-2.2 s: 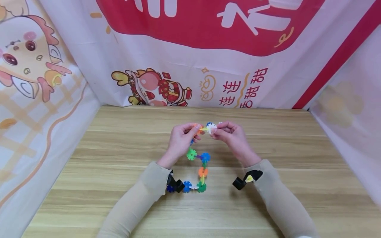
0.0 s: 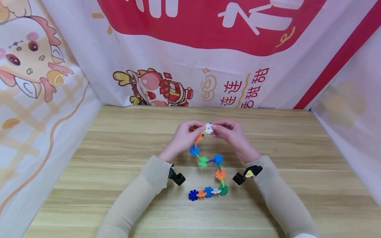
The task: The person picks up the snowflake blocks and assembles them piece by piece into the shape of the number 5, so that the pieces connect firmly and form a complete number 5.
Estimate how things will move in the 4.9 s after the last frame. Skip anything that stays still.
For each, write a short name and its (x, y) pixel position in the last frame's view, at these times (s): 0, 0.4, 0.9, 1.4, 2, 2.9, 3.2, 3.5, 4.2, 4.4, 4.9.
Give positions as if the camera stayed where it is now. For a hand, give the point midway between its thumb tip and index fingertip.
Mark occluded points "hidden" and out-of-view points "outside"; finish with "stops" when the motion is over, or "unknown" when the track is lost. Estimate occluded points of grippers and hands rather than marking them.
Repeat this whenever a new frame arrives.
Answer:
white snowflake block: (208, 128) (206, 128) (206, 129) (206, 129) (205, 130) (203, 130) stops
white snowflake block: (222, 124) (222, 125) (219, 125) (215, 130) (213, 131) (210, 130) stops
blue snowflake block: (211, 124) (211, 124) (211, 124) (211, 124) (211, 124) (211, 124) (211, 124) (211, 125) (217, 127) (218, 129) (216, 131)
right hand: (210, 124) (223, 121) (218, 125) (214, 130) (213, 131) (210, 130) (210, 125) (208, 124) (216, 126) (216, 127) (215, 129)

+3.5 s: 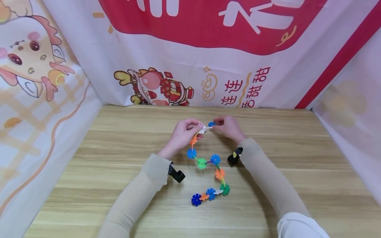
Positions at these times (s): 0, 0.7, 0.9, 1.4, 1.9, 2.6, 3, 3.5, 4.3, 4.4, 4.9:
multicolored snowflake block chain: (208, 162) (208, 162) (208, 162) (208, 163) (209, 164) (211, 162) (211, 151) (209, 147) stops
white snowflake block: (202, 130) (202, 130) (202, 131) (203, 132) (204, 132) (206, 129) (206, 118) (204, 118) (201, 123) (202, 125) (204, 134)
white snowflake block: (208, 128) (209, 129) (209, 129) (209, 131) (210, 132) (212, 128) (212, 117) (210, 117) (207, 122) (207, 124) (210, 133)
blue snowflake block: (211, 124) (218, 126) (218, 129) (216, 130) (217, 132) (218, 128) (219, 117) (216, 117) (213, 121) (214, 123) (217, 134)
left hand: (200, 125) (200, 126) (200, 126) (200, 128) (201, 128) (203, 125) (203, 116) (199, 116) (197, 120) (197, 121) (199, 129)
right hand: (209, 124) (216, 125) (217, 127) (215, 128) (215, 129) (216, 125) (220, 119) (215, 172) (218, 169) (219, 167) (223, 154)

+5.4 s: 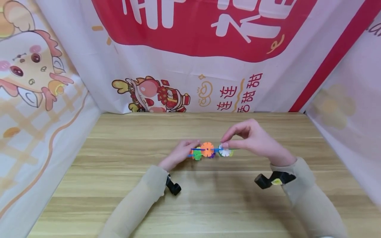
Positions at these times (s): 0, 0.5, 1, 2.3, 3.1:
multicolored snowflake block chain: (210, 153) (212, 147) (213, 148) (204, 139) (204, 137)
white snowflake block: (203, 147) (205, 157) (207, 160) (206, 158) (203, 164)
white snowflake block: (208, 147) (210, 159) (212, 162) (206, 162) (197, 163)
blue snowflake block: (215, 149) (217, 161) (219, 162) (204, 168) (190, 162)
left hand: (199, 142) (199, 147) (197, 147) (199, 124) (190, 110)
right hand: (220, 143) (221, 126) (217, 125) (205, 122) (211, 145)

